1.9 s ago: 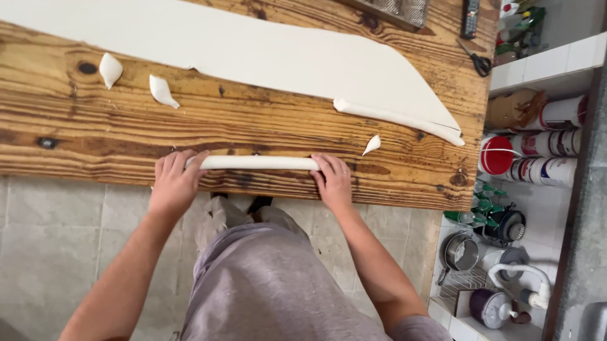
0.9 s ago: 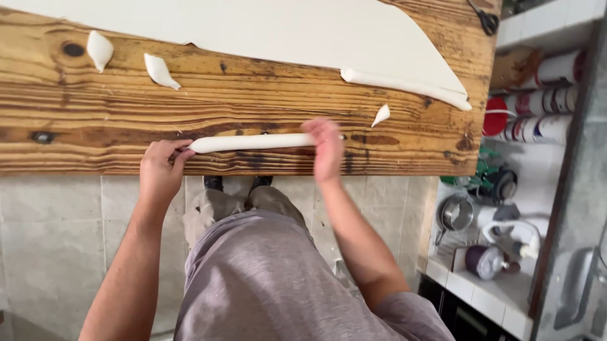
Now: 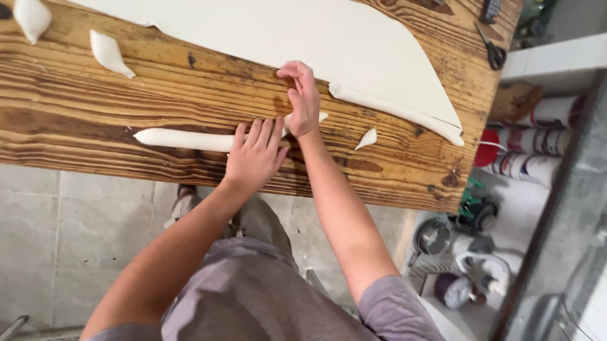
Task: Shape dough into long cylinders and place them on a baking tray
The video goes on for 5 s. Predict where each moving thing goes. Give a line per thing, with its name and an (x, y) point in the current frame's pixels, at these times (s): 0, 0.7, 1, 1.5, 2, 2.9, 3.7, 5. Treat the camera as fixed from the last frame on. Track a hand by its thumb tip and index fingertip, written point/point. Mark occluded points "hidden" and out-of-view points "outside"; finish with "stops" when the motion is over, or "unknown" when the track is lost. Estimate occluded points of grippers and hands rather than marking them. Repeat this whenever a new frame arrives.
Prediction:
tapered dough cylinder: (223, 142) (258, 140) (239, 133) (239, 119) (236, 120) (242, 104) (244, 97) (226, 105)
small dough end piece: hidden hidden hidden hidden (312, 167) hidden (331, 124) (352, 153)
left hand: (287, 144)/(279, 118) (236, 158)/(241, 131) (60, 115)/(25, 84) (73, 115)/(44, 88) (65, 117)/(42, 95) (68, 126)/(48, 98) (91, 125)/(61, 94) (64, 114)/(51, 102)
right hand: (292, 88)/(287, 65) (309, 130)/(301, 116) (296, 123)/(298, 104) (308, 102)/(315, 80) (288, 131)/(285, 115) (319, 76)/(324, 58) (317, 82)/(333, 59) (308, 144)/(312, 126)

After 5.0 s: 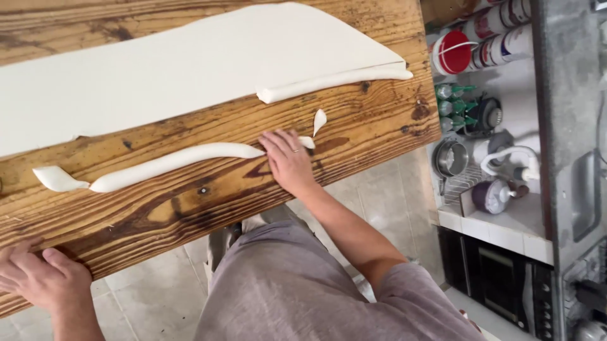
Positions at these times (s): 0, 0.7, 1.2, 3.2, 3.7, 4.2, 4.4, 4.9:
tapered dough cylinder: (180, 159) (179, 137) stops
dough scrap with a tail: (57, 178) (68, 169) hidden hidden hidden hidden hidden hidden
small teardrop dough scrap: (320, 120) (336, 112) (228, 111) hidden hidden hidden hidden hidden
small dough end piece: (306, 142) (347, 117) (225, 141) hidden hidden hidden hidden hidden
left hand: (43, 251)/(31, 245) (75, 161)/(30, 144) (28, 183)/(8, 175) outside outside outside outside outside
right hand: (266, 155)/(258, 139) (328, 114)/(328, 104) (228, 98)/(219, 111) unknown

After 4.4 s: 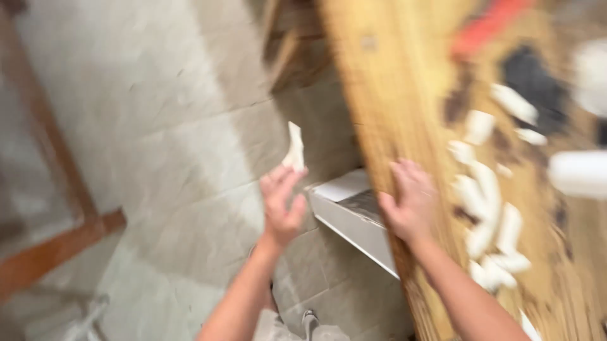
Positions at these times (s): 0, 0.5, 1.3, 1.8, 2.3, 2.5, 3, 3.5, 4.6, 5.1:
left hand: (306, 198)/(307, 177) (306, 269)/(311, 260) outside outside outside outside outside outside outside outside
right hand: (381, 196)/(393, 167) (388, 193)/(394, 172) outside outside outside outside outside outside outside outside

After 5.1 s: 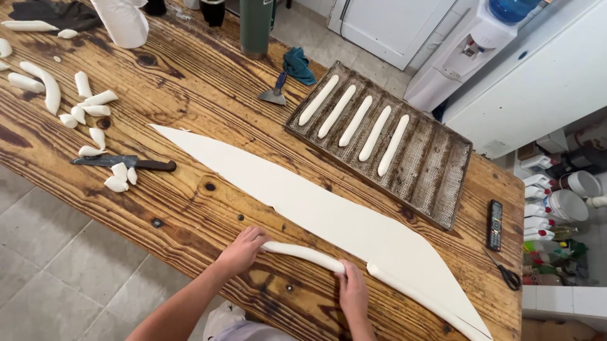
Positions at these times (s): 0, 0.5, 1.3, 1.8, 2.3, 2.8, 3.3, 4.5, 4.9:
tapered dough cylinder: (303, 253) (297, 253) (288, 272) (285, 272) (293, 258) (281, 262) (281, 255) (284, 280) (293, 281)
left hand: (265, 249)/(271, 238) (270, 231)/(269, 215) (251, 273)/(248, 250) (251, 275)/(247, 254) (268, 247)/(262, 222) (264, 284)/(270, 257) (269, 273)/(279, 250) (240, 291)/(250, 274) (266, 304)/(273, 296)
right hand: (336, 274)/(339, 262) (327, 261)/(342, 246) (325, 293)/(345, 283) (321, 292)/(343, 282) (321, 270)/(338, 252) (304, 291)/(315, 268) (300, 284)/(306, 263) (311, 287)/(320, 273) (314, 255)/(322, 245)

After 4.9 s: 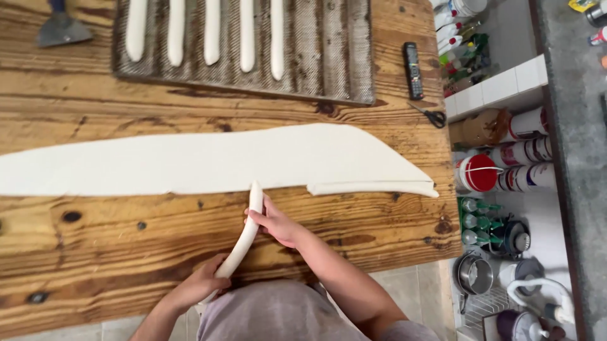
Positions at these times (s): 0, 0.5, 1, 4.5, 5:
tapered dough cylinder: (246, 239) (315, 56) (308, 21) (304, 27) (304, 27)
rolled dough strip: (374, 188) (374, 188) (374, 188) (302, 220) (291, 243)
left hand: (229, 282)/(233, 267) (310, 81)/(310, 90) (300, 36)/(297, 33) (272, 212)/(262, 188) (316, 233)/(316, 219)
right hand: (250, 211)/(256, 189) (330, 10)/(314, 20) (332, 16)/(320, 17) (333, 194)/(330, 171) (312, 231)/(316, 208)

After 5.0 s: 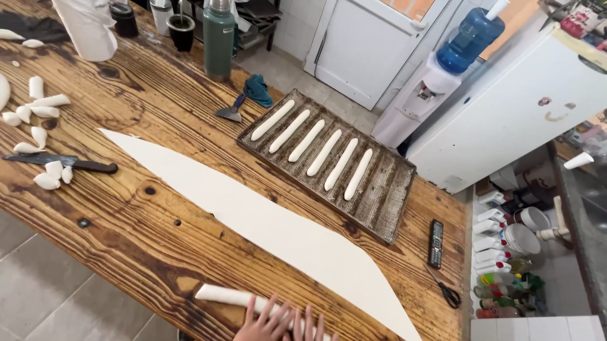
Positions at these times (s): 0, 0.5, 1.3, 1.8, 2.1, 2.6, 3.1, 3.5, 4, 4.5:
rolled dough strip: (266, 306) (258, 308) (283, 289) (279, 309) (281, 298) (267, 317) (287, 304) (275, 334) (276, 318) (282, 313)
left hand: (289, 328)/(297, 308) (279, 329)/(287, 317) (262, 272)/(263, 246) (234, 300)/(245, 272) (238, 288)/(242, 264) (209, 305)/(207, 285) (258, 268)/(263, 248) (241, 321)/(252, 296) outside/(273, 316) (276, 331)/(284, 301)
right hand: (287, 321)/(302, 299) (301, 323)/(296, 318) (315, 300)/(325, 279) (314, 330)/(326, 305) (322, 318)/(332, 298) outside/(338, 338) (337, 305)/(349, 289) outside outside/(310, 335) (303, 338)/(310, 317)

